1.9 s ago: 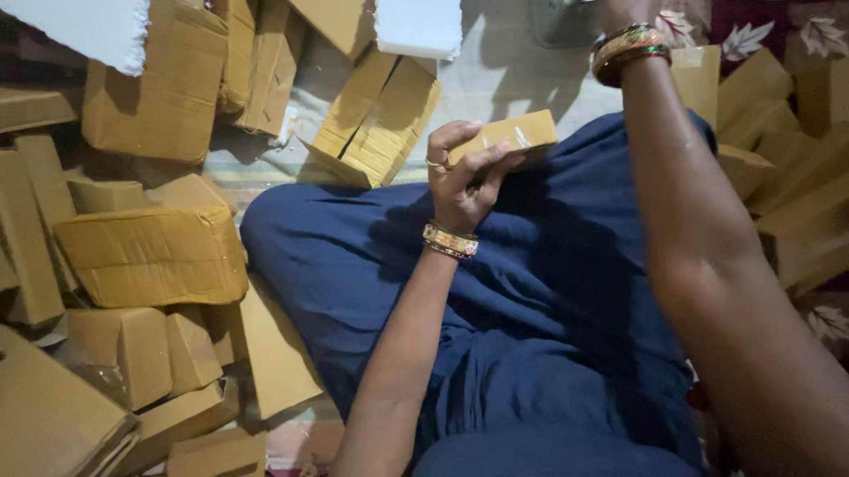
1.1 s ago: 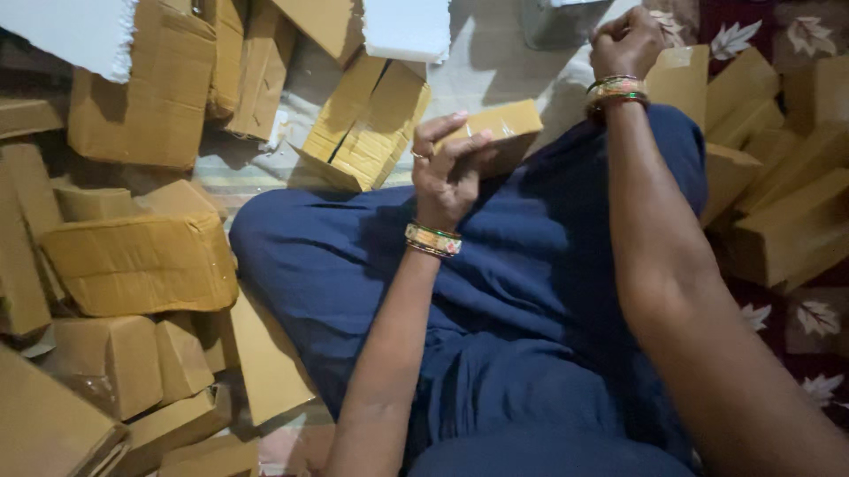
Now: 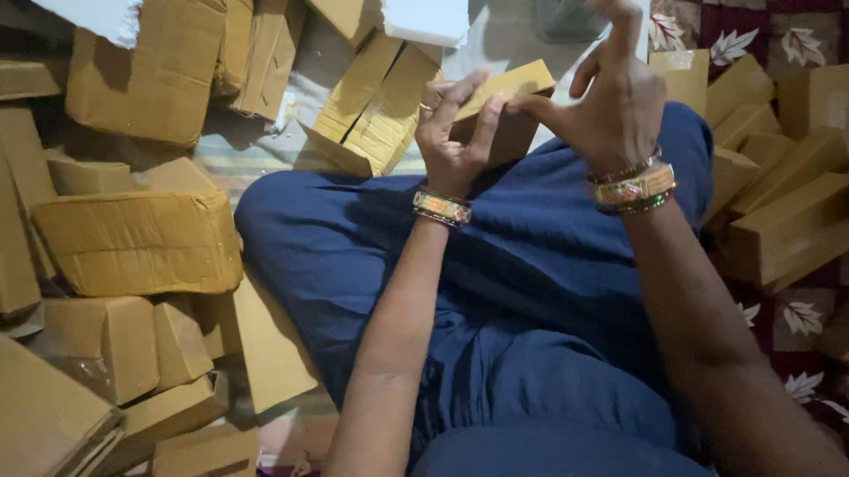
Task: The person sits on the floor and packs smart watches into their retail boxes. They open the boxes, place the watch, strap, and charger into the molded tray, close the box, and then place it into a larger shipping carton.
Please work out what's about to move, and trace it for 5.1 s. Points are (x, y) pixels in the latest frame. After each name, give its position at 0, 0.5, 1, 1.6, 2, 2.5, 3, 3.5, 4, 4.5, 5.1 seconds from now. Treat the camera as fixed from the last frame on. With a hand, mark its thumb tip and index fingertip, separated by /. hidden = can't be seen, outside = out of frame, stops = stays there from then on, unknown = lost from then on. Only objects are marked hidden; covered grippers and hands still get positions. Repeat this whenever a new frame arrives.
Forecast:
small brown cardboard box: (504, 113) (511, 120) (555, 72) (521, 102) (522, 91) (548, 55) (535, 129) (516, 102) (512, 106) (582, 93) (808, 187)
left hand: (490, 100)/(480, 76) (474, 93)/(479, 73) (485, 121)/(452, 98) (441, 107)/(433, 92) (445, 100)/(439, 89) (407, 101)/(423, 80) (419, 103)/(429, 102) (416, 106)/(424, 91) (422, 112)/(424, 98) (421, 121)/(432, 111) (448, 121)/(454, 116)
right hand: (520, 107)/(605, 16) (503, 116)/(498, 92) (610, 62)/(622, 46) (584, 92)/(593, 64) (578, 94)/(597, 56) (620, 55)/(641, 15) (590, 89)/(618, 73) (490, 114)/(519, 62) (536, 91)/(572, 61) (640, 80)/(655, 67) (828, 206)/(803, 199)

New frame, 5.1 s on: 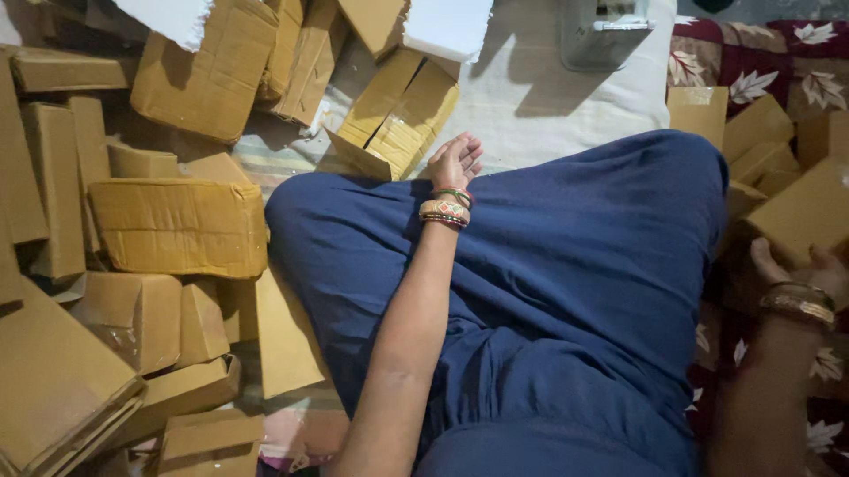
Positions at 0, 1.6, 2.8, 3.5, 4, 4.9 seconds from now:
small brown cardboard box: (809, 215) (708, 110) stops
white foam sheet: (447, 27) (406, 21) (306, 62) stops
left hand: (462, 138)/(468, 134) (475, 108)/(472, 103) (468, 88)/(452, 92) (483, 85)/(489, 71) (470, 84)/(477, 69) (473, 101)/(482, 105)
right hand: (830, 234)/(806, 226) (452, 35)/(484, 20) unknown

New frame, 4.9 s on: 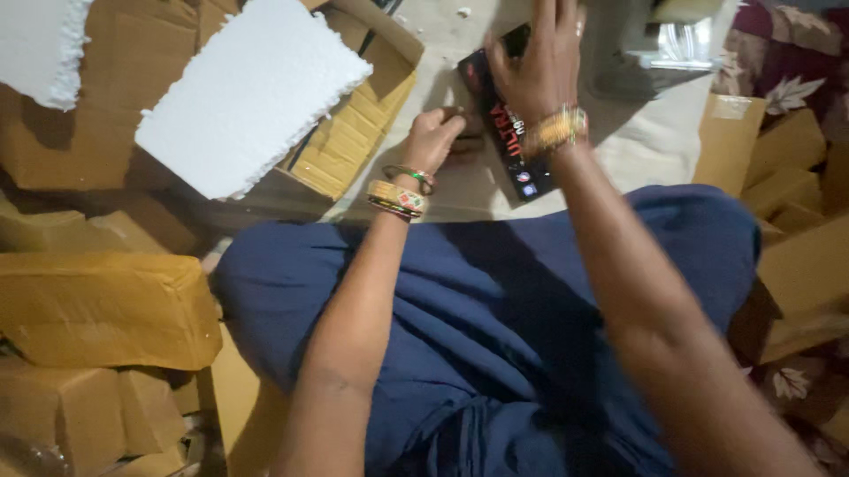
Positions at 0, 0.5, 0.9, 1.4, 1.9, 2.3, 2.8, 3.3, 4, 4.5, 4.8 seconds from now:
closed black smart watch box: (517, 119) (495, 81) stops
black smart watch box lid: hidden hidden hidden (525, 146) (564, 131) (553, 126) (536, 120) (535, 120) (528, 120) (530, 117) (557, 110)
white molded box tray: hidden hidden hidden hidden (561, 136) (539, 132) (528, 130) (527, 130) (514, 130) (508, 131) (498, 123)
left hand: (465, 116)/(475, 117) (477, 119)/(477, 112) (466, 93)/(468, 89) (492, 113)/(489, 105) (490, 103)/(492, 94) (512, 128)/(513, 103) (512, 133)/(523, 117) (507, 132)/(511, 103) (501, 134)/(509, 93) (491, 133)/(498, 99) (464, 110)/(472, 109)

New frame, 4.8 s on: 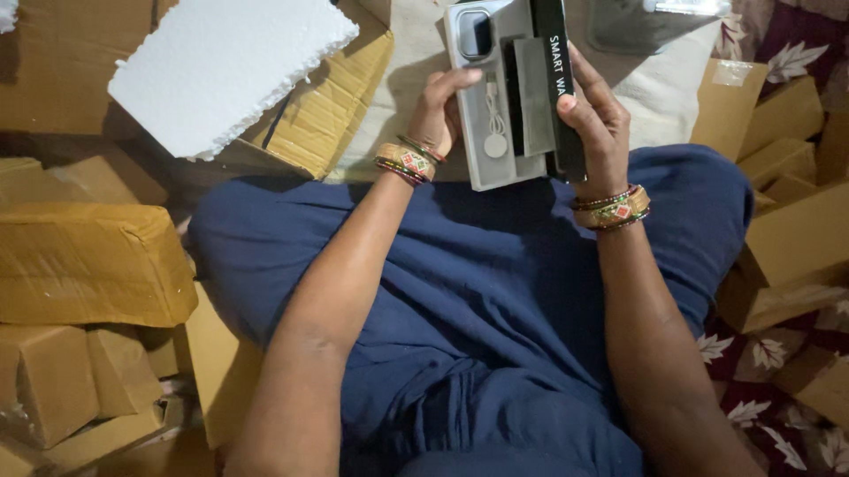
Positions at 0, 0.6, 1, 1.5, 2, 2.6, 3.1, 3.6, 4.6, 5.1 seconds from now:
white molded box tray: (499, 93) (449, 69) (433, 78) (525, 58) (434, 57) (386, 94) (398, 78) (405, 83) (448, 95) (444, 96)
smart watch body: (474, 34) (394, 6) (382, 19) (451, 74) (513, 123) (542, 85) hidden hidden hidden hidden
black ribbed strap half: (517, 93) (477, 73) (467, 82) (473, 109) (479, 136) (516, 114) (551, 93) (561, 84) (490, 98) (488, 117)
black strap half with buckle: hidden (464, 43) (453, 54) hidden hidden hidden hidden (563, 158) (565, 197) (566, 219)
white charging cable: (495, 122) (452, 95) (445, 107) (462, 126) (480, 145) (536, 124) (551, 129) (560, 115) (508, 206) (551, 221)
left hand: (464, 76)/(473, 76) (414, 54)/(416, 44) (421, 96)/(412, 54) (484, 125)/(487, 69) (420, 131)/(416, 87) (374, 129)/(352, 81) (381, 111)/(358, 76) (389, 110)/(368, 72) (430, 119)/(422, 79) (423, 117)/(421, 78)
right hand: (566, 99)/(571, 46) (533, 134)/(567, 68) (545, 126)/(566, 86) (592, 90)/(528, 68) (584, 91)/(525, 81) (574, 91)/(569, 82) (592, 101)/(587, 74) (604, 88)/(617, 81) (506, 140)/(519, 127) (529, 158)/(524, 141)

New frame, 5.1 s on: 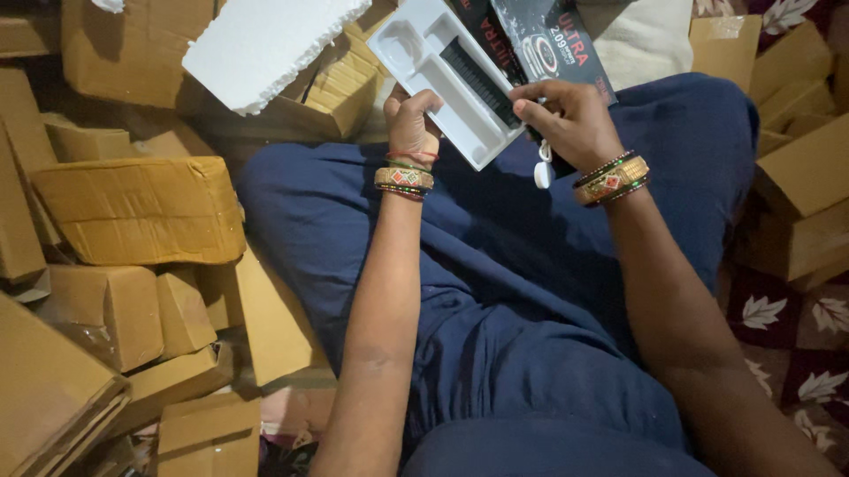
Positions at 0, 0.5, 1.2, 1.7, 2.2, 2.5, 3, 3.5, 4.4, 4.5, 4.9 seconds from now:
white molded box tray: (448, 80) (447, 81) (457, 87) (446, 83) (416, 76) (447, 83) (451, 90) (419, 86) (417, 88) (418, 89) (424, 91)
smart watch body: hidden hidden hidden hidden (490, 83) (491, 84) (492, 85) (493, 87) (568, 75) (566, 86) (553, 86)
black ribbed strap half: (478, 80) (476, 85) (485, 96) (466, 81) (440, 70) (471, 82) (474, 76) (440, 82) (441, 83) stops
black strap half with buckle: (557, 159) (544, 127) (490, 75) (480, 91) (450, 81) (481, 94) (481, 86) (453, 96) (452, 97) (453, 98) (458, 102)
white charging cable: (544, 163) (526, 89) (524, 138) (519, 142) (509, 138) (568, 89) (464, 110) (434, 116) (434, 120) (435, 121) (441, 123)
left hand: (433, 98)/(428, 68) (430, 99)/(424, 67) (435, 103)/(433, 71) (429, 102)/(424, 71) (403, 95)/(396, 74) (431, 94)/(425, 73) (415, 72)/(432, 63) (371, 73)/(384, 61) (372, 78)/(383, 63) stops
right hand: (514, 107)/(512, 98) (562, 80)/(549, 52) (523, 83)/(527, 73) (523, 92)/(506, 86) (526, 126)/(517, 120) (548, 82)/(566, 62) (491, 99)/(497, 94) (496, 102)/(501, 63) (631, 37)/(565, 35) (655, 31)/(564, 29) (652, 30)/(547, 21)

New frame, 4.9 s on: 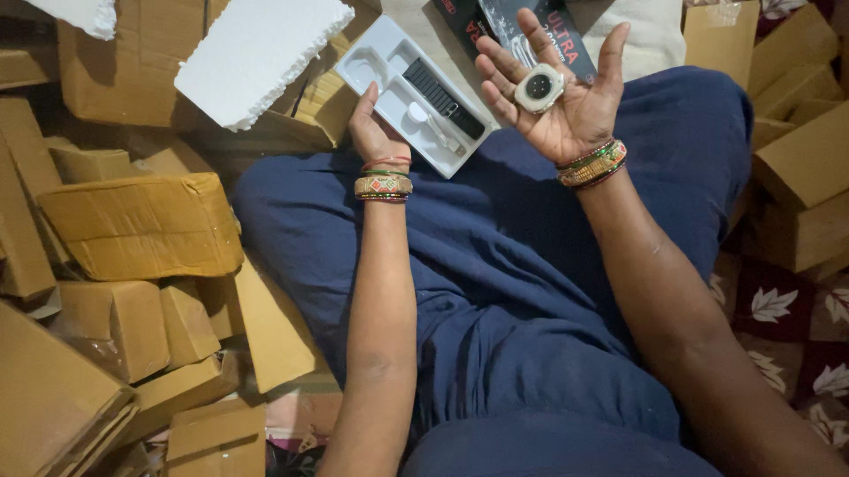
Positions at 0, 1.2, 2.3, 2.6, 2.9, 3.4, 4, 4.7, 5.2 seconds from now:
black smart watch box lid: (537, 34) (537, 34) (537, 34) (537, 34) (537, 34) (536, 52) (578, 48) (562, 49) (562, 49)
white molded box tray: (415, 97) (464, 126) (479, 142) (480, 139) (472, 134) (425, 114) stops
smart watch body: (539, 87) (513, 65) (465, 87) (461, 84) (449, 81) (380, 75) (383, 77) stops
black ribbed strap half: (436, 93) (485, 136) (499, 173) (500, 170) (496, 167) (449, 113) stops
black strap half with buckle: (450, 106) (489, 151) (499, 186) (501, 184) (499, 179) (458, 128) stops
white charging cable: (434, 127) (466, 160) (471, 177) (472, 175) (468, 167) (435, 145) (438, 144) stops
left hand: (370, 85)/(380, 68) (424, 86)/(445, 85) (457, 93)/(472, 99) (459, 95)/(470, 96) (450, 94)/(459, 94) (386, 81)/(395, 77) stops
right hand: (633, 29)/(528, 25) (509, 79)/(509, 61) (475, 109)/(482, 76) (476, 106)/(484, 82) (485, 96)/(487, 76) (528, 103)/(570, 27) (630, 27)/(574, 18) (506, 119)/(510, 74) (508, 86)/(513, 82)

